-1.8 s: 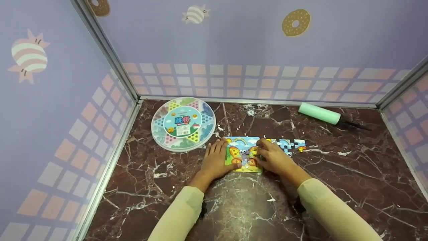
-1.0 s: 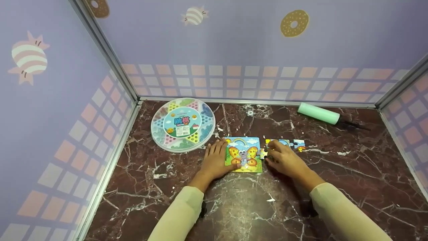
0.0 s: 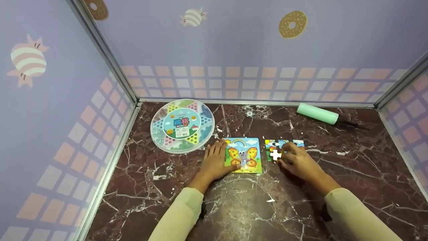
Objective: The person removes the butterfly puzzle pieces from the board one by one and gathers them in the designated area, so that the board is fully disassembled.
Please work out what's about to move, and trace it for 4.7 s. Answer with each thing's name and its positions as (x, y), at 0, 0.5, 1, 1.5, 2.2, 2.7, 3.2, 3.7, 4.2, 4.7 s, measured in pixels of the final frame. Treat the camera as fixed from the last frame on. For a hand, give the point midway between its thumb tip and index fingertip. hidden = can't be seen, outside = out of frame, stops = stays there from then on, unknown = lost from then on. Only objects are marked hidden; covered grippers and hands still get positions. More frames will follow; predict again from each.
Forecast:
yellow wing puzzle piece: (276, 155) (285, 155) (295, 156) (299, 157) (299, 156) (299, 156) (299, 156) (299, 156) hidden hidden
right hand: (277, 157) (286, 157) (294, 158) (298, 159) (297, 159) (297, 159) (296, 161) (295, 159) (294, 158) (279, 154)

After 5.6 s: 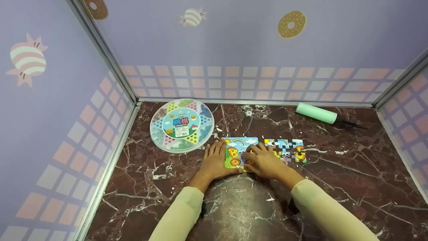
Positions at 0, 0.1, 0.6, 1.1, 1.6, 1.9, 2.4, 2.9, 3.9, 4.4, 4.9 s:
green corner puzzle piece: (231, 163) (231, 163) (231, 163) (230, 163) (230, 163) (230, 163) (230, 163) (230, 163) (230, 162) (234, 161) (240, 159)
right hand: (240, 158) (238, 159) (231, 160) (228, 159) (229, 157) (229, 156) (229, 158) (229, 157) (229, 155) (232, 156) (239, 152)

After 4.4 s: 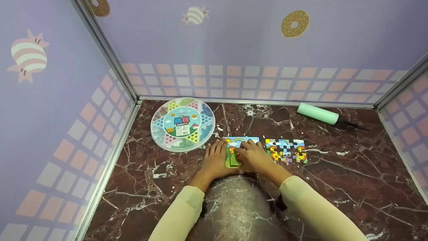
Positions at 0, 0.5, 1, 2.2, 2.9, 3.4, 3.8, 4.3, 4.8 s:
green corner puzzle piece: (235, 161) (241, 159) (247, 160) (265, 164) (270, 168) (272, 169) stops
right hand: (233, 156) (240, 152) (246, 152) (261, 155) (267, 158) (271, 160) (273, 166) stops

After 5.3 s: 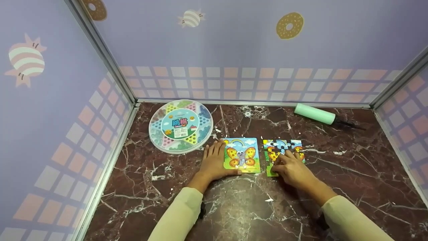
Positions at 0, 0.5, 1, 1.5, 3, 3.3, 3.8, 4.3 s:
right hand: (272, 167) (271, 170) (272, 169) (268, 166) (237, 161) stops

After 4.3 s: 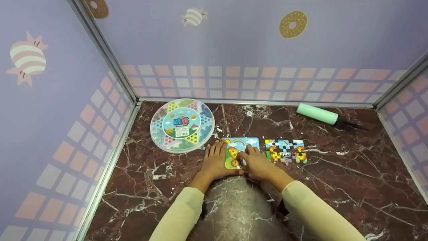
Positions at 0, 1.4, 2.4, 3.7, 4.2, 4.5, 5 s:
butterfly lower body puzzle piece: (241, 165) (240, 164) (240, 164) (240, 163) (246, 162) (251, 162) (255, 162)
right hand: (238, 162) (237, 162) (237, 161) (241, 159) (250, 160) (254, 162) (259, 163)

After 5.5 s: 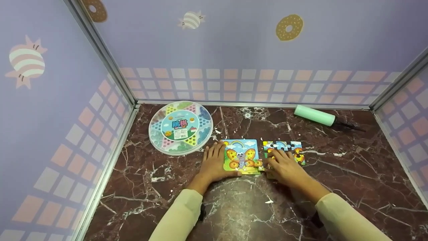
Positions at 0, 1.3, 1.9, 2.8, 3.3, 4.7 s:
butterfly lower body puzzle piece: (261, 165) (280, 170) (282, 171) (283, 172) (283, 172) hidden
right hand: (261, 163) (282, 170) (284, 172) (282, 172) (282, 173) (255, 162)

